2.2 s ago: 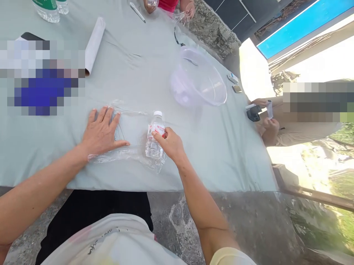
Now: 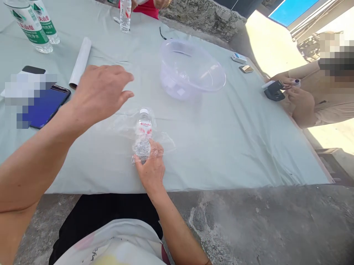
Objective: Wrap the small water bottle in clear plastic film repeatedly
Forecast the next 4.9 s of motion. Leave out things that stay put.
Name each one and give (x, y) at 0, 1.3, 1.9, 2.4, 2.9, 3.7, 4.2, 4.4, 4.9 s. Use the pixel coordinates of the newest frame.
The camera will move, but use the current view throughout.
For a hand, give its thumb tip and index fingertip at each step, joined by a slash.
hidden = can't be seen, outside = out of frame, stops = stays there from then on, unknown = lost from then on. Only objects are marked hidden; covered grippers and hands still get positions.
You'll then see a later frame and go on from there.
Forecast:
small water bottle with red and white label: (143, 135) (145, 133) (151, 133) (155, 134) (145, 133) (115, 134) (115, 116) (113, 110) (115, 97)
clear plastic film sheet: (141, 131) (155, 130) (163, 129) (162, 132) (160, 129) (109, 134) (114, 116) (113, 110) (113, 100)
left hand: (133, 95)/(134, 84) (190, 82)/(187, 83) (155, 138)/(146, 131) (154, 156)/(156, 133) (145, 146)/(148, 134) (70, 125)/(73, 122) (121, 130)/(123, 108) (119, 118)/(117, 101) (116, 111)/(125, 107)
right hand: (137, 156)/(148, 140) (139, 154)/(148, 137) (142, 156)/(151, 138) (155, 169)/(164, 140) (174, 151)/(172, 145) (127, 139)/(123, 127) (140, 102)/(143, 100) (132, 101)/(133, 97) (128, 53)/(132, 60)

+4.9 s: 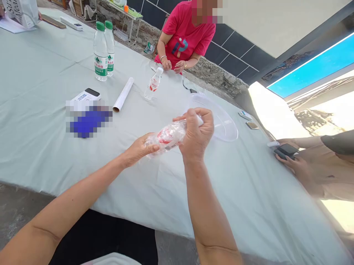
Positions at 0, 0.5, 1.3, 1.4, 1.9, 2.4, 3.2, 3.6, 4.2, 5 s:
small water bottle with red and white label: (170, 135) (150, 129) (171, 99) (180, 73) stops
clear plastic film sheet: (169, 137) (149, 129) (170, 99) (177, 74) stops
clear plastic film sheet: hidden hidden hidden hidden hidden (200, 126) (154, 146) (153, 147) (155, 150) (156, 154)
left hand: (162, 143)/(162, 138) (130, 126)/(139, 134) (152, 149)/(155, 139) (150, 148)/(154, 138) (151, 148)/(154, 139) (151, 147)/(154, 142) (150, 144)/(149, 144) (144, 138)/(143, 139) (150, 138)/(155, 137) (146, 165)/(148, 142)
right hand: (188, 110)/(184, 112) (145, 114)/(153, 103) (175, 78)/(178, 77) (185, 74)/(185, 72) (193, 125)/(200, 121) (200, 129)/(202, 128) (165, 139)/(157, 140) (167, 143)/(167, 148) (178, 142)/(176, 147) (194, 176)/(196, 175)

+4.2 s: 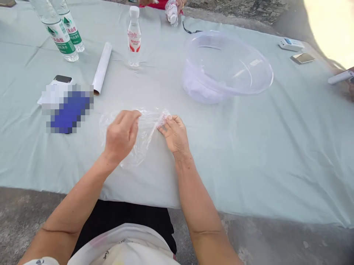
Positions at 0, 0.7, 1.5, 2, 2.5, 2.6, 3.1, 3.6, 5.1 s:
small water bottle with red and white label: (134, 38) (134, 38) (134, 38) (145, 78) (158, 128) (160, 134) (167, 137) (167, 137) (151, 141)
clear plastic film sheet: (137, 134) (148, 136) (134, 135) (134, 135) (134, 135) (134, 135) (134, 135) (133, 136) (151, 140)
left hand: (129, 121)/(135, 118) (142, 149)/(138, 124) (140, 156)/(137, 127) (140, 154)/(137, 127) (140, 154)/(137, 127) (140, 153)/(136, 127) (138, 152)/(136, 127) (138, 153)/(135, 127) (171, 111)/(174, 104)
right hand: (168, 116)/(169, 123) (198, 152)/(202, 150) (166, 88)/(167, 88) unknown

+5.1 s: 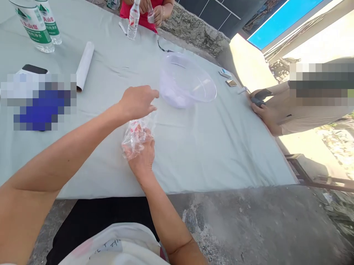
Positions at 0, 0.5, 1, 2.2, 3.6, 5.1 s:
small water bottle with red and white label: (137, 136) (136, 129) (136, 128) (138, 129) (125, 123) (125, 126)
clear plastic film sheet: (138, 134) (141, 128) (141, 124) (138, 131) (125, 123) (126, 126)
left hand: (156, 108)/(157, 103) (134, 127)/(131, 129) (141, 136)/(144, 128) (128, 148)/(131, 128) (101, 127)/(106, 124) (112, 135)/(114, 115)
right hand: (127, 143)/(137, 127) (129, 143)/(137, 125) (130, 141)/(132, 122) (153, 126)/(147, 104) (145, 127)/(140, 123) (146, 123)/(144, 111)

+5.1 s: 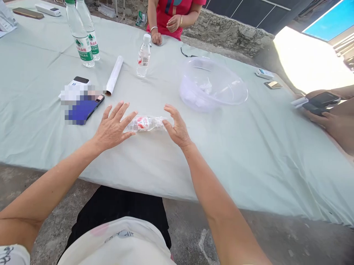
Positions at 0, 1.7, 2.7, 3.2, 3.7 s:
small water bottle with red and white label: (144, 124) (149, 61) (170, 38) stops
clear plastic film sheet: (145, 124) (149, 61) (170, 38) stops
clear plastic film sheet: hidden hidden (213, 92) (181, 83) (154, 118)
left hand: (133, 131)/(135, 114) (146, 113)/(150, 113) (150, 115)/(155, 115) (144, 110)/(154, 116) (143, 112)/(140, 115)
right hand: (164, 122)/(162, 112) (149, 52)/(154, 42) (215, 95)/(218, 94) (172, 93)/(167, 89) (151, 127)/(151, 130)

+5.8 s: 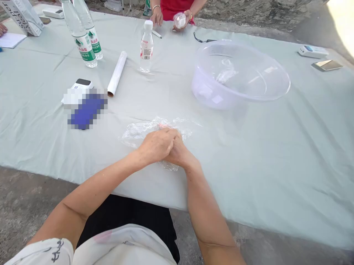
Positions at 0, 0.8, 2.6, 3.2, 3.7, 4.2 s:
small water bottle with red and white label: (146, 48) (146, 48) (179, 127) (161, 152) (148, 172) hidden
clear plastic film sheet: (158, 137) (160, 138) (145, 140) stops
left hand: (170, 141)/(174, 145) (145, 149)/(150, 122) (143, 150)/(145, 124) unknown
right hand: (151, 148)/(151, 138) (171, 135)/(170, 124) (185, 132)/(181, 142) unknown

